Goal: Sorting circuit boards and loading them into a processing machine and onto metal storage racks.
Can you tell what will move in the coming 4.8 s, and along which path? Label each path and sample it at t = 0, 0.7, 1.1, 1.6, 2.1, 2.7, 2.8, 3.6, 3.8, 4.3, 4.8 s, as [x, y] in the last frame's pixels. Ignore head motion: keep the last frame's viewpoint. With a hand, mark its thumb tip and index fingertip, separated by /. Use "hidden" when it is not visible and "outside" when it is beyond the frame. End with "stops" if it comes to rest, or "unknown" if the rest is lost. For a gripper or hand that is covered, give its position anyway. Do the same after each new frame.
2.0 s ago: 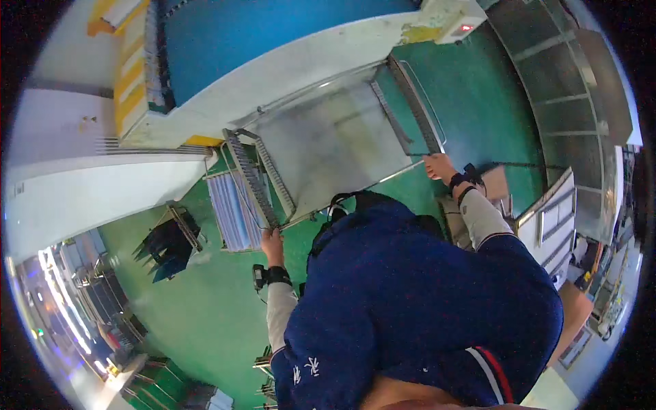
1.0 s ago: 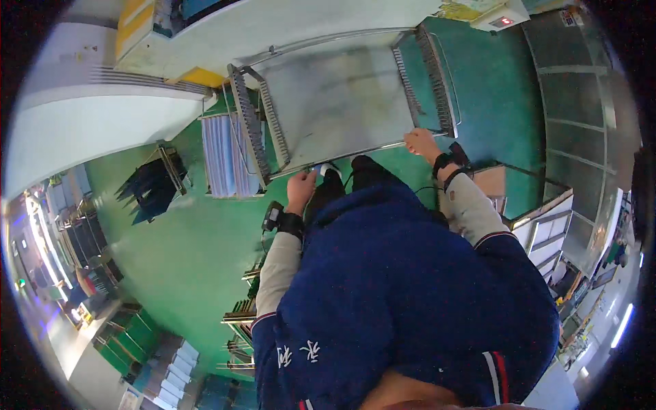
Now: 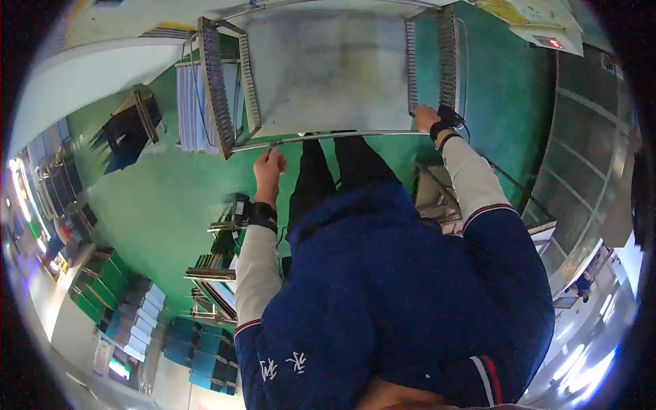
empty slotted metal rack: [328, 70] [333, 80] [332, 83] [328, 85] [323, 87] [334, 81] stops
right hand: [418, 119]/[417, 117] [421, 121]/[424, 120] [419, 122]/[421, 121] [417, 130]/[412, 119] [413, 128]/[409, 122] [410, 108]/[410, 105] [410, 110]/[410, 105] [417, 118]/[416, 116] [419, 120]/[417, 120] [417, 125]/[416, 124] [421, 125]/[414, 121]

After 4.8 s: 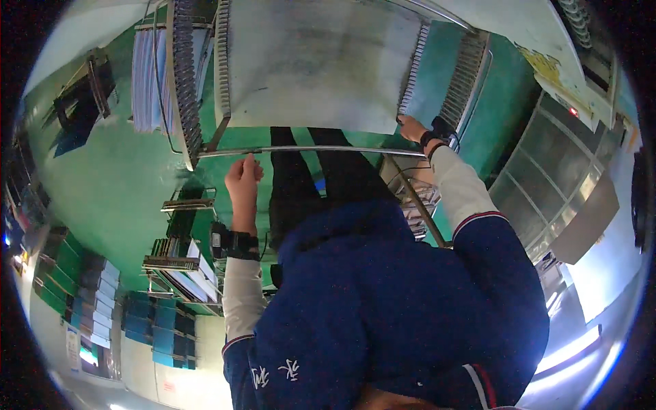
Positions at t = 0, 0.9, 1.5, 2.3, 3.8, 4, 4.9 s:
empty slotted metal rack: [323, 74] [314, 76] [317, 68] [291, 66] [312, 76] [320, 69] [370, 91]
left hand: [250, 156]/[256, 164] [243, 160]/[252, 168] [242, 158]/[251, 163] [253, 155]/[260, 165] [178, 125]/[171, 121] [179, 111]/[177, 111] [231, 280]/[238, 270]
right hand: [403, 128]/[396, 123] [395, 131]/[391, 122] [401, 122]/[402, 124] outside [463, 73]/[468, 69] [463, 99]/[464, 100] [440, 72]/[451, 55]

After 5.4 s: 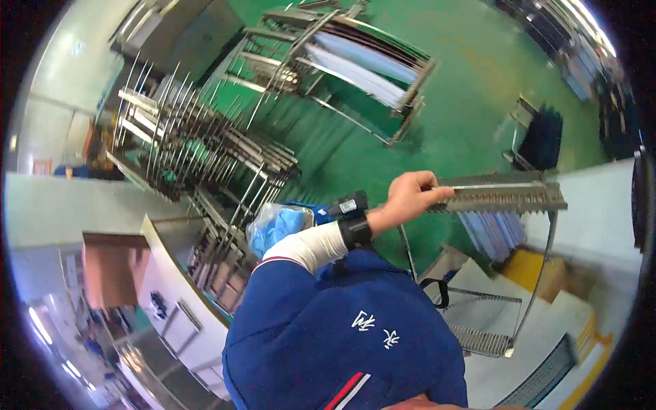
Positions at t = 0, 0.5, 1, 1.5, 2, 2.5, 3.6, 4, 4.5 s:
empty slotted metal rack: [482, 261] [430, 135] [303, 122] [234, 162] [229, 170] [242, 179] [234, 161] stops
left hand: [448, 192]/[432, 196] [330, 144]/[336, 163] [235, 187]/[246, 195] [194, 208]/[203, 211] [195, 205]/[202, 208] [212, 206]/[212, 209] [295, 168]/[296, 170] [329, 121]/[329, 123] [304, 54]/[303, 58]
right hand: [465, 337]/[479, 342] [521, 185]/[520, 186] [359, 67]/[368, 85] [245, 113]/[250, 116] [232, 127]/[238, 131] [251, 129]/[257, 133] [411, 172]/[413, 180] [429, 202]/[425, 206] [427, 145]/[426, 149]

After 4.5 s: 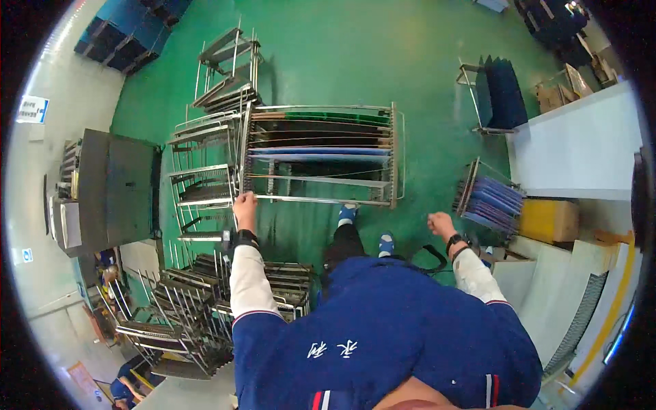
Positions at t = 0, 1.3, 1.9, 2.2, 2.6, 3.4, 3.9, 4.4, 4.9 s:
slotted metal rack with boards: [320, 154] [316, 155] [331, 175] [376, 194] [453, 267] [488, 314] [504, 311] stops
left hand: [249, 195]/[251, 197] [237, 154]/[236, 158] [239, 164]/[243, 171] [283, 153]/[287, 160] [428, 192]/[424, 200] [539, 262]/[533, 263] [541, 259]/[536, 261] [536, 258]/[531, 258] [529, 263]/[526, 257]
right hand: [428, 216]/[428, 220] [398, 156]/[408, 158] [423, 177]/[422, 185] [458, 228]/[454, 234] [474, 323]/[467, 326] [447, 375]/[443, 374] [484, 366]/[479, 365] [510, 355]/[509, 358] [530, 326]/[533, 327]

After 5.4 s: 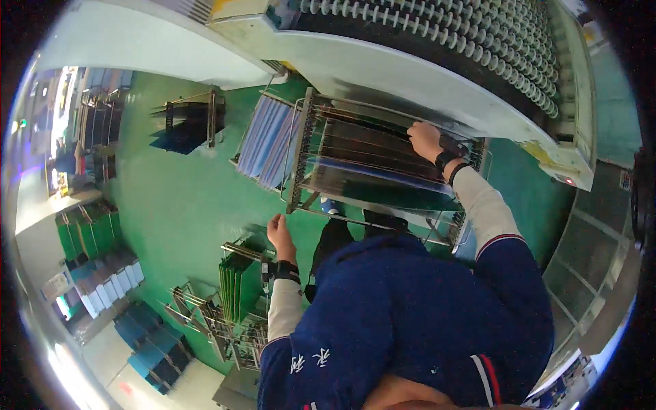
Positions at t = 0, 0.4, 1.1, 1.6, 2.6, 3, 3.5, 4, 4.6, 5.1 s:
green circuit board with copper end: [384, 123] [387, 122] [434, 77] [418, 107] [506, 111] [524, 81] [522, 66] [520, 61] [534, 59] [534, 39]
green circuit board with copper end: [384, 126] [386, 124] [422, 70] [403, 95] [385, 51] [404, 20] [407, 10] [411, 8] [417, 81] [419, 91]
left hand: [282, 215]/[280, 213] [284, 212]/[282, 210] [350, 174]/[353, 167] [343, 181]/[356, 177] [321, 142]/[325, 134] [324, 89]/[325, 84] [332, 74]/[332, 69] [337, 74]/[338, 69] [404, 192]/[412, 185] [396, 156]/[405, 152]
right hand: [413, 138]/[414, 137] [423, 131]/[422, 130] [492, 103]/[493, 101] [456, 83]/[448, 78] [497, 176]/[492, 164] [513, 158]/[507, 151] [511, 144]/[505, 140] [513, 139]/[508, 132] [561, 143]/[557, 139] [582, 133]/[581, 139]

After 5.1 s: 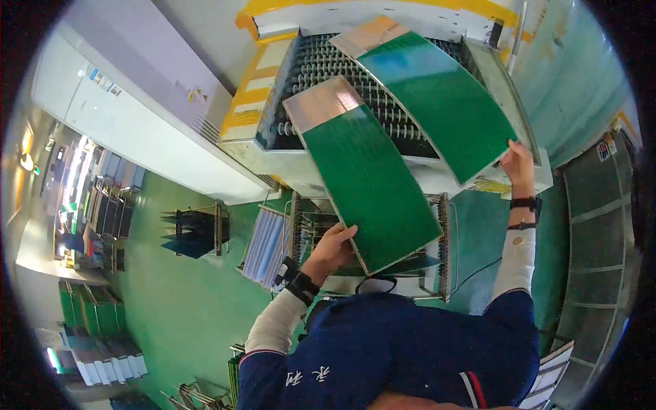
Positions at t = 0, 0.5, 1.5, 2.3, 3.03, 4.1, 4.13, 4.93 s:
green circuit board with copper end: [436, 94] [405, 92] [402, 64] [386, 50] [382, 52] [382, 52] [382, 52] hidden
green circuit board with copper end: [364, 176] [369, 196] [377, 175] [376, 146] [380, 122] [382, 102] [380, 102] [417, 102]
left hand: [357, 228]/[366, 225] [385, 249]/[389, 249] [393, 214]/[403, 214] [415, 180]/[426, 187] [395, 215]/[401, 221] [330, 273]/[332, 275] [328, 272]/[330, 274] [314, 291]/[316, 290]
right hand: [512, 141]/[514, 147] [476, 116]/[477, 111] [417, 94]/[423, 83] [400, 86]/[405, 72] [396, 145]/[392, 118] [396, 126]/[393, 111] [395, 122]/[393, 108] [377, 279]/[377, 270]

